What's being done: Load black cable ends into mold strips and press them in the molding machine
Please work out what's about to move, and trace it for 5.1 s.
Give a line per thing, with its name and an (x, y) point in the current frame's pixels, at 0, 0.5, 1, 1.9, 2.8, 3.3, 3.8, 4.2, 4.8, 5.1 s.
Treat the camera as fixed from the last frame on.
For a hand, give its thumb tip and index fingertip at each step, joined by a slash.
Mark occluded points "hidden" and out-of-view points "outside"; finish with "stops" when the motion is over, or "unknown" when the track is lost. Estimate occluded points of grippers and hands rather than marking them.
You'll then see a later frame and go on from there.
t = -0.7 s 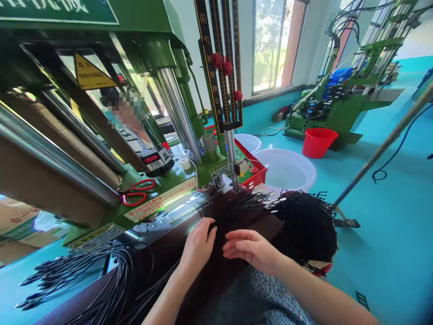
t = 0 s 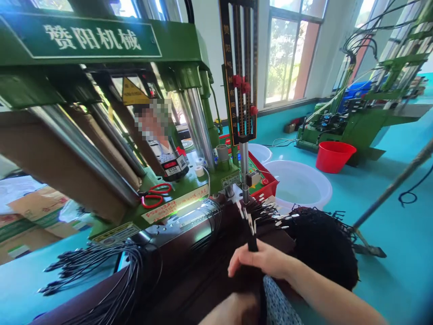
metal mold strip: (196, 220) (196, 220) (196, 220) (224, 214) (245, 225) (245, 224) (245, 229) (245, 226) (241, 231) (242, 234)
bunch of black cables with metal plugs: (252, 242) (252, 245) (255, 250) (208, 256) (242, 250) (216, 242) (237, 247) (219, 244) (233, 249) (234, 250)
left hand: (262, 316)/(255, 317) (261, 255)/(264, 268) (263, 242)/(264, 248) (215, 246)/(216, 254) (254, 248)/(252, 251) (227, 232)/(228, 242) (250, 243)/(247, 250) (226, 232)/(232, 239) (242, 241)/(242, 248) (243, 242)/(243, 251)
right hand: (240, 256)/(233, 275) (236, 208)/(226, 219) (238, 239)/(218, 235) (240, 217)/(238, 218) (255, 235)/(248, 227) (255, 237)/(249, 227) (253, 240)/(246, 231) (254, 237)/(248, 229) (253, 241)/(245, 234) (252, 242)/(245, 235)

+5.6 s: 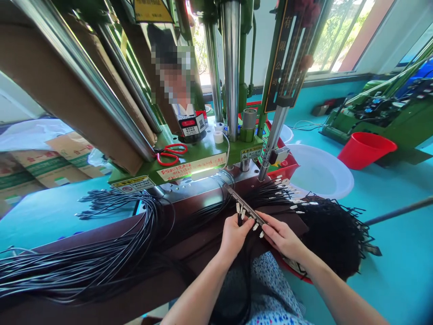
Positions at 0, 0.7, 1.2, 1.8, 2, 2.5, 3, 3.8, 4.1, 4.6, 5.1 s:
metal mold strip: (249, 209) (251, 210) (248, 208) (250, 208) (247, 211) (245, 214) (241, 216) (240, 220) (236, 216) stops
bunch of black cables with metal plugs: (244, 222) (245, 229) (243, 229) (246, 231) (244, 234) (242, 237) (241, 239) (246, 238) (244, 231) stops
right hand: (261, 225)/(254, 213) (266, 222)/(255, 213) (265, 225)/(255, 215) (267, 224)/(256, 214) (264, 228)/(254, 216) (264, 230)/(253, 218) (261, 234)/(250, 221) (264, 222)/(256, 220) (253, 202)/(249, 202) (239, 186)/(238, 188) (240, 187)/(237, 189)

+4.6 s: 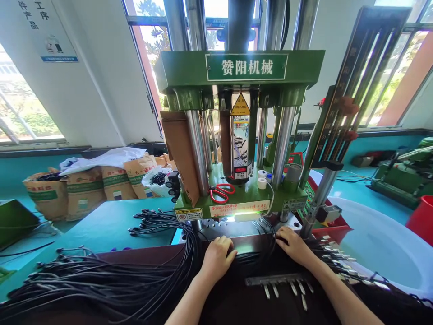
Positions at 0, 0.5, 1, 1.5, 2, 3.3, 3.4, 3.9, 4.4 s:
metal mold strip: (274, 279) (274, 279) (275, 279) (291, 277) stops
bunch of black cables with metal plugs: (288, 302) (288, 302) (288, 302) (304, 317) (301, 318) (297, 312) stops
single black cable with metal plug: hidden hidden hidden hidden hidden outside outside (300, 310) (299, 310)
left hand: (234, 250)/(232, 251) (234, 250)/(232, 253) (250, 261)/(248, 265) (280, 290)/(280, 283) (278, 282)/(280, 282) (276, 284)/(282, 279) stops
right hand: (278, 239)/(276, 242) (279, 241)/(275, 242) (315, 282)/(308, 284) outside outside outside outside (299, 318)/(292, 310) (298, 315)/(289, 307)

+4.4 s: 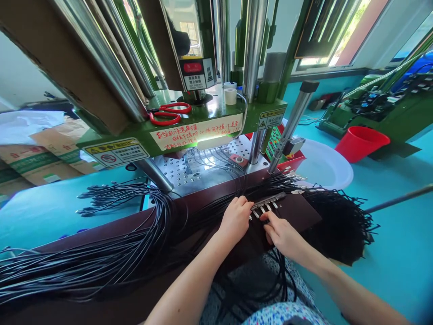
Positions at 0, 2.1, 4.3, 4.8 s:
metal mold strip: (262, 203) (254, 209) stops
metal mold strip: hidden (211, 154) hidden (223, 175)
bunch of black cables with molded ends: (225, 164) (213, 166) (83, 211) (103, 200)
left hand: (248, 210)/(254, 205) (222, 188)/(226, 187) (64, 224)/(74, 236) unknown
right hand: (267, 224)/(260, 222) (226, 161)/(221, 155) unknown

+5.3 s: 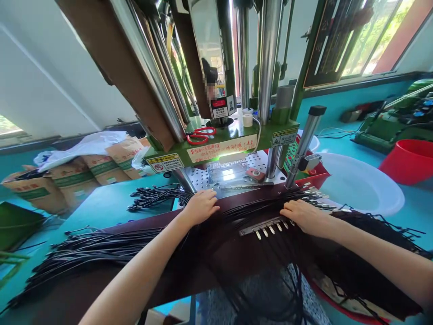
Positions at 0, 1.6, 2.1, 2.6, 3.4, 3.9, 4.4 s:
bunch of black cables with metal plugs: (275, 246) (244, 179) (241, 181) (243, 181) (240, 182) stops
left hand: (217, 207)/(216, 203) (243, 172)/(245, 174) (236, 174)/(239, 176) (216, 176)/(218, 174) (221, 171)/(224, 172) (229, 167)/(230, 169) (228, 165)/(229, 166)

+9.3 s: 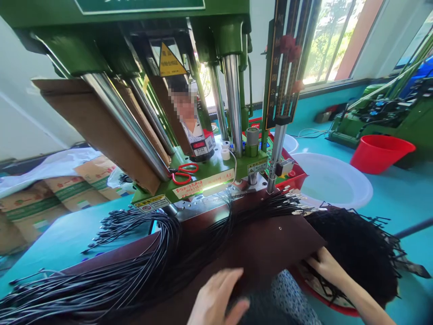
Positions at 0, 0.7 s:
right hand: (305, 253)/(300, 243) (335, 258)/(324, 240)

